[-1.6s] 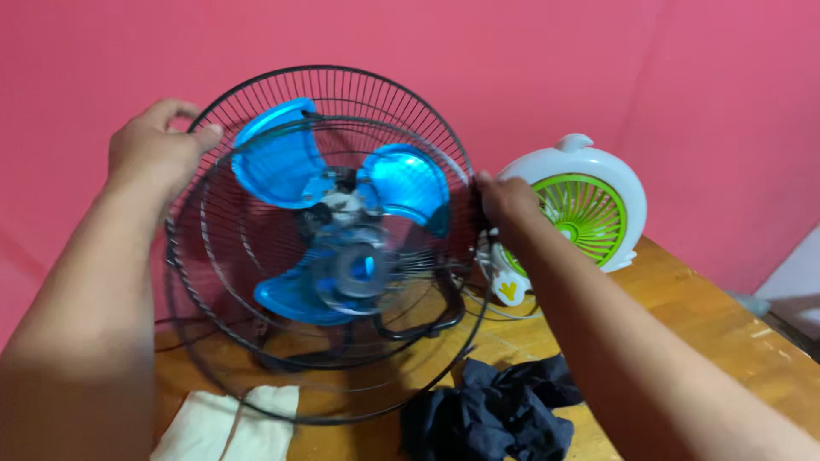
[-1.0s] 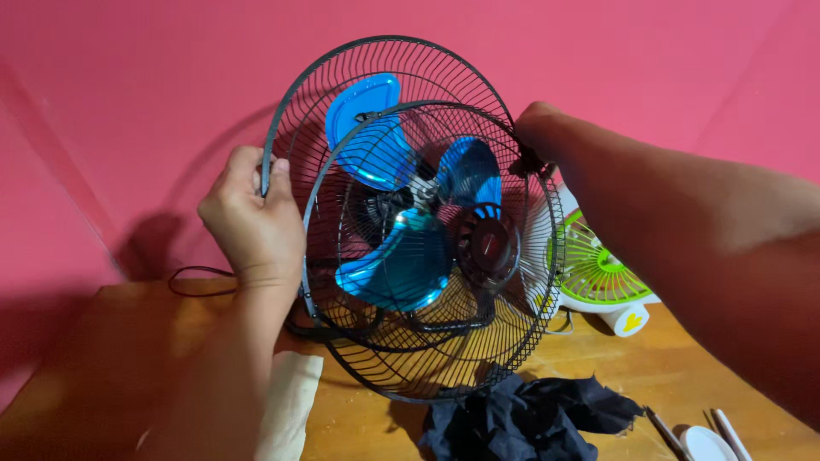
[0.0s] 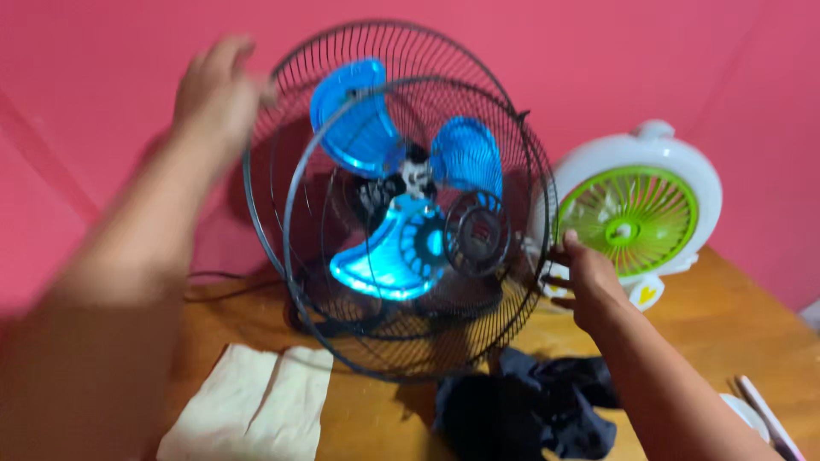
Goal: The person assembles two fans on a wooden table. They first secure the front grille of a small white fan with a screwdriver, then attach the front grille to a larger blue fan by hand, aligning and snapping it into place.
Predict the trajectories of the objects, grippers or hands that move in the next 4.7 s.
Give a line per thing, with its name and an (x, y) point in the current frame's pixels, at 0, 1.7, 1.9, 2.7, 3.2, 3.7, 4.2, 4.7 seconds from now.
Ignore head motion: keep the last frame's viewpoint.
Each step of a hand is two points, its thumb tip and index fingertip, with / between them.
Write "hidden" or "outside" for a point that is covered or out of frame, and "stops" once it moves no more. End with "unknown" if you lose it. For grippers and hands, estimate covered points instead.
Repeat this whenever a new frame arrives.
black wire front grille: (436, 230) (432, 221) (427, 224) (412, 235) (459, 337) (455, 362) (462, 362) (182, 380)
large black fan with blue blades: (400, 182) (392, 175) (385, 177) (387, 172) (384, 161) (390, 188) (392, 178) (392, 178)
left hand: (272, 92)/(247, 31) (309, 35)/(295, 27) (455, 42)/(435, 39) (489, 73)/(484, 70) (424, 30)/(415, 20) (329, 99)/(318, 60) (241, 319)/(256, 290) outside/(6, 327)
right hand: (571, 234)/(553, 250) (521, 72)/(505, 114) (526, 78)/(515, 107) (544, 106)/(522, 114) (548, 214)/(517, 241) (530, 315)/(547, 362) (582, 287)/(613, 339) (491, 251)/(459, 299)

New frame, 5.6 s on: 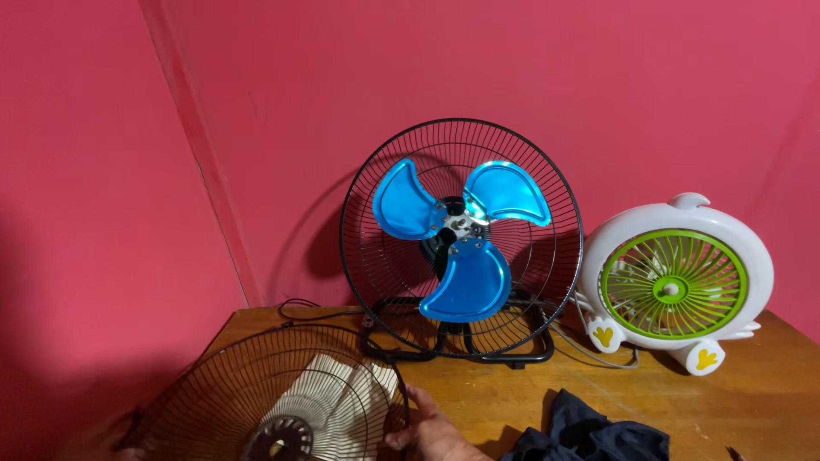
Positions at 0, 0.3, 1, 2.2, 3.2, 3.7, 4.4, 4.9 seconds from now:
black wire front grille: (275, 410) (382, 370) stops
large black fan with blue blades: (459, 228) (459, 228) (467, 234) (465, 229) (487, 244) stops
red-handled screwdriver: outside outside outside outside outside outside (757, 355) (615, 252)
left hand: (114, 381)/(112, 386) (169, 363)/(158, 361) (475, 230)/(469, 219) (475, 227)/(470, 219) (497, 242)/(493, 234) (507, 240)/(502, 230) (501, 239)/(496, 232) (492, 246)/(493, 240)
right hand: (396, 439)/(393, 386) (460, 426)/(442, 407) (551, 306)/(550, 298) (546, 308)/(544, 300) (680, 416)/(688, 414) outside (793, 385)/(786, 382) (646, 274)/(643, 257)

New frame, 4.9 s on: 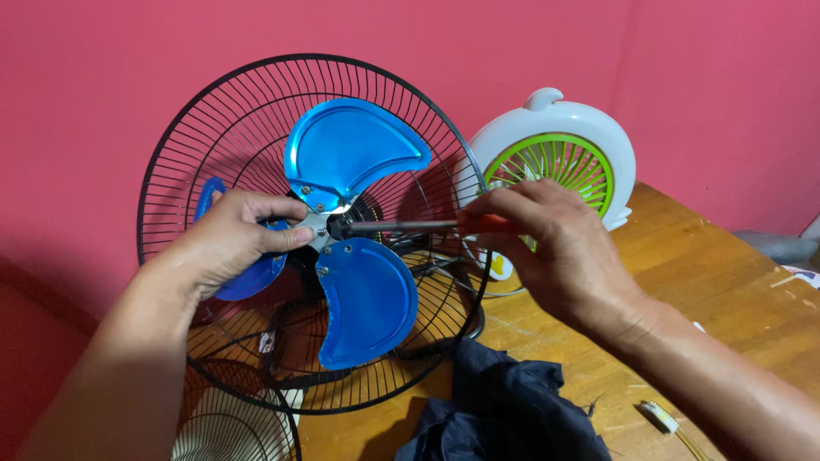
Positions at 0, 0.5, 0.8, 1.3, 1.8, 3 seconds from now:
red-handled screwdriver: hidden (377, 232) (359, 243) (326, 233) (362, 235) (370, 246)
right hand: (480, 241)/(472, 219) (460, 246)/(451, 227) (456, 249)/(448, 227) (453, 236)/(446, 210) (450, 223)/(448, 232) (445, 249)/(452, 250)

